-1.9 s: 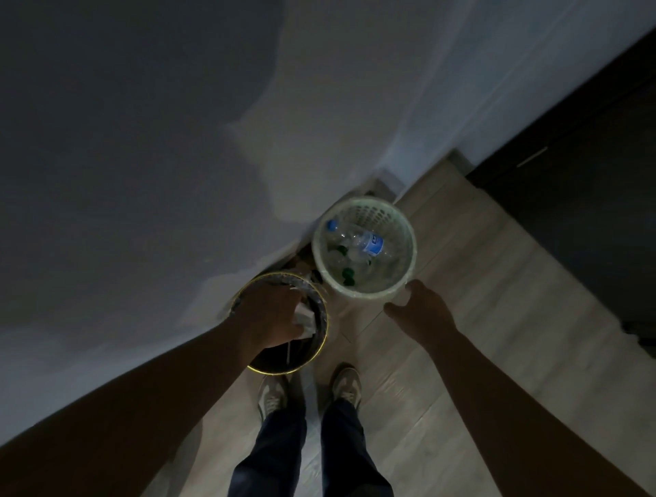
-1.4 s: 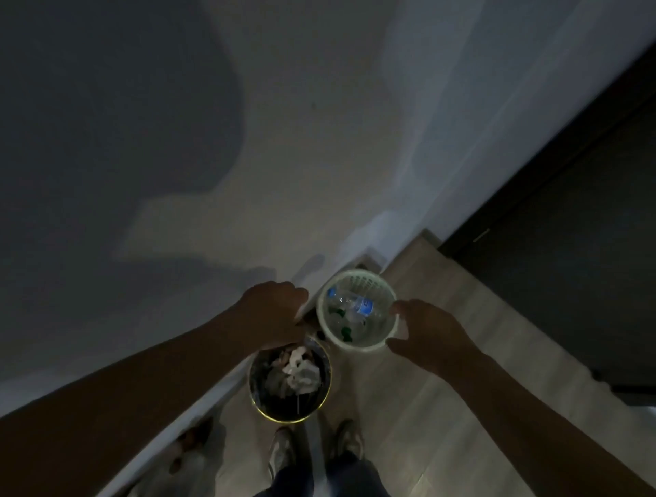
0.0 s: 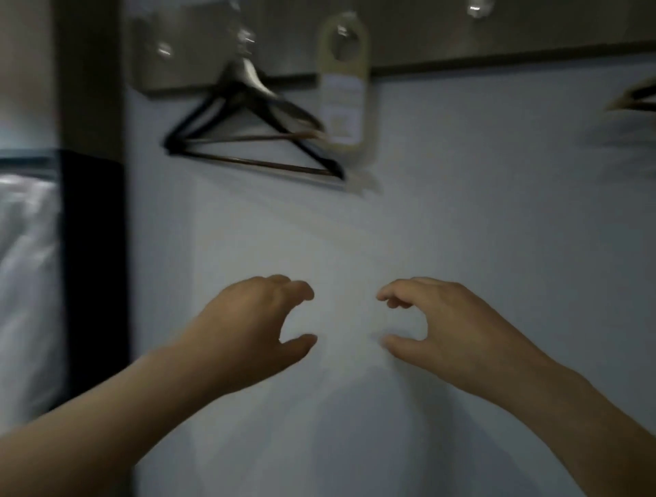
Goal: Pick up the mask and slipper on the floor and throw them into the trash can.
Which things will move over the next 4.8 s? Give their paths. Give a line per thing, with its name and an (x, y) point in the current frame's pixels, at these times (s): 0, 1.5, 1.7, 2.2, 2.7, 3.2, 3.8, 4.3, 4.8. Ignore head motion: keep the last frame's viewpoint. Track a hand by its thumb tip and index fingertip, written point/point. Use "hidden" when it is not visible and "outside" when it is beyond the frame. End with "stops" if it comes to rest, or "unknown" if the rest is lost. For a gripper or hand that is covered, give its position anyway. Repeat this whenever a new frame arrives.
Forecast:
right hand: (375, 333)/(366, 291) outside outside outside outside outside outside outside outside

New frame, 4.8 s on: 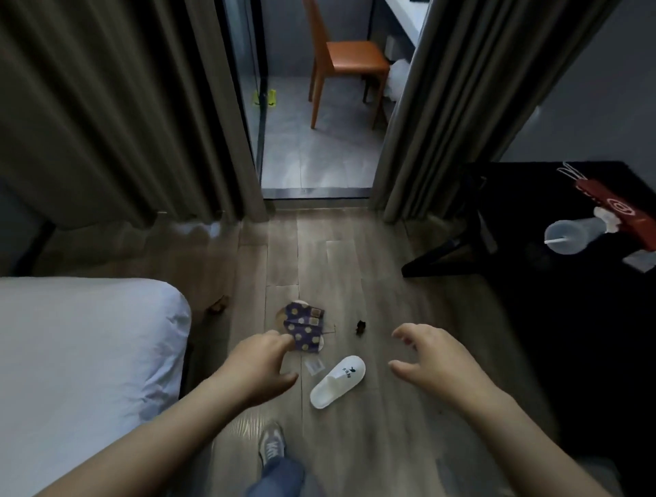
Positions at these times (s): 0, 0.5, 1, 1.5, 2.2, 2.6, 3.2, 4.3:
left hand: (304, 365)/(301, 341) (310, 334)/(306, 321) (312, 360)/(307, 351) (317, 360)/(315, 337) (316, 368)/(313, 335) (314, 366)/(311, 335) (307, 354)/(307, 337) (306, 350)/(306, 347)
right hand: (388, 357)/(390, 330) (365, 340)/(372, 328) (347, 362)/(352, 351) (334, 361)/(336, 347) (337, 381)/(345, 358) stops

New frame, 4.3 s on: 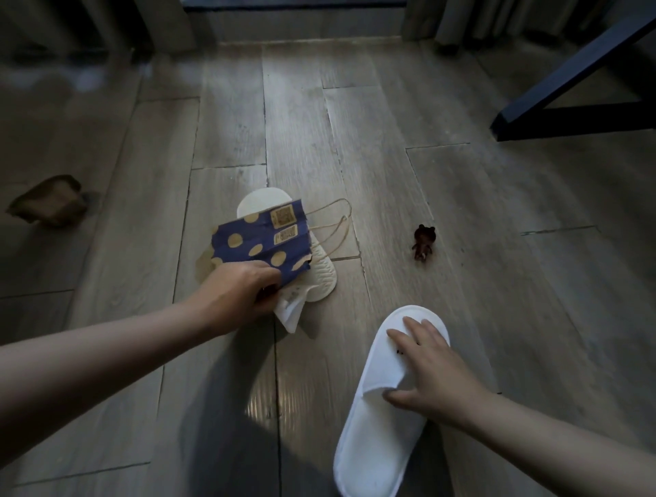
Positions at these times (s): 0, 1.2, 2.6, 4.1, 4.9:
purple polka-dot paper bag with small white wrapper: (260, 249) (285, 251) hidden hidden hidden
white disposable slipper with black logo: (386, 400) (374, 322) hidden hidden hidden
left hand: (281, 299)/(282, 292) (288, 268)/(289, 260) unknown
right hand: (381, 389)/(387, 321) (407, 309)/(413, 317) unknown

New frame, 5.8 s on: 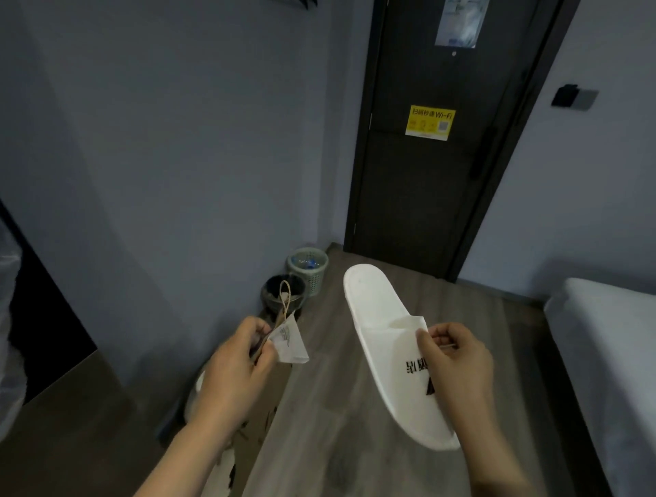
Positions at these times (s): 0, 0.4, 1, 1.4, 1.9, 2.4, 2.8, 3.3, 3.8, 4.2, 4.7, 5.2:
purple polka-dot paper bag with small white wrapper: (259, 410) (241, 310) (260, 246) (266, 230) (283, 222) (286, 249) (287, 268) (289, 291) (285, 293) (277, 292) stops
white disposable slipper with black logo: (399, 356) (342, 273) (329, 215) (325, 204) (320, 203) (320, 231) (319, 251) (317, 262) (304, 266) (286, 277) stops
left hand: (273, 342)/(273, 342) (256, 256)/(254, 253) (270, 210)/(271, 207) (276, 198)/(276, 197) (281, 204)/(280, 204) (284, 236)/(283, 234) (286, 256)/(285, 254) (285, 273)/(284, 273) (281, 277)/(279, 278) (271, 278)/(270, 279) (273, 265)/(272, 267) (281, 230)/(278, 232)
right hand: (423, 334)/(424, 343) (356, 255)/(357, 259) (338, 201)/(338, 203) (333, 194)/(332, 194) (326, 196)/(325, 195) (325, 226)/(325, 225) (324, 246)/(324, 245) (322, 257)/(322, 256) (307, 261)/(308, 260) (289, 274)/(292, 276) (296, 265)/(298, 266) (302, 228)/(301, 229)

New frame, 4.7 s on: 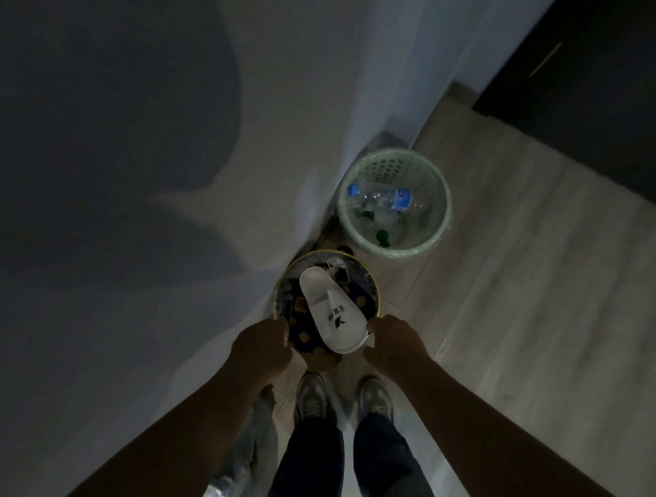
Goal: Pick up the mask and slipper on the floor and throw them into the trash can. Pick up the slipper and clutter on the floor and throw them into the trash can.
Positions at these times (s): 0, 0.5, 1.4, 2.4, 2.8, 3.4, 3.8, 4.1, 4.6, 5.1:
left hand: (287, 340)/(285, 329) (308, 435)/(289, 373) unknown
right hand: (364, 343)/(368, 324) (442, 417)/(431, 364) unknown

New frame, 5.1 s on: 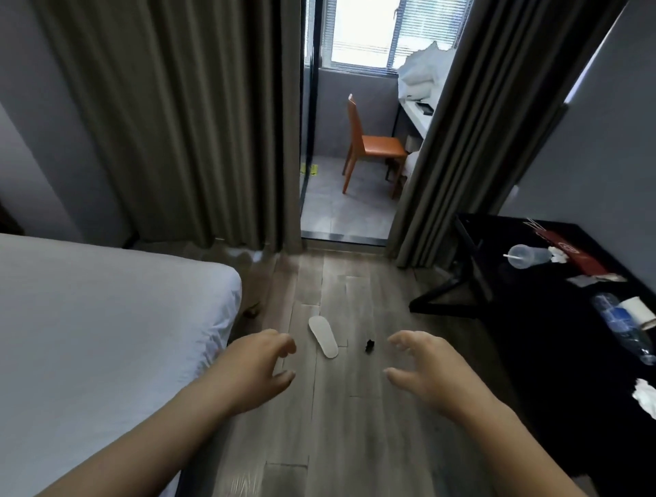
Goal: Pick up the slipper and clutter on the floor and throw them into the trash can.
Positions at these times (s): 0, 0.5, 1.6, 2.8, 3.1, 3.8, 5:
small dark brown bear figure: (370, 346) (370, 346) (370, 346) (370, 345) (369, 344) (340, 347) (316, 340)
left hand: (301, 365)/(300, 347) (316, 264)/(314, 256) (302, 257)/(302, 258) (332, 326)/(334, 323) (329, 330)/(330, 326) (319, 328)/(320, 325) (294, 329)/(294, 327)
right hand: (382, 370)/(386, 339) (363, 260)/(366, 246) (333, 253)/(337, 252) (355, 335)/(362, 330) (362, 343)/(368, 339) (339, 343)/(340, 340) (309, 340)/(321, 323)

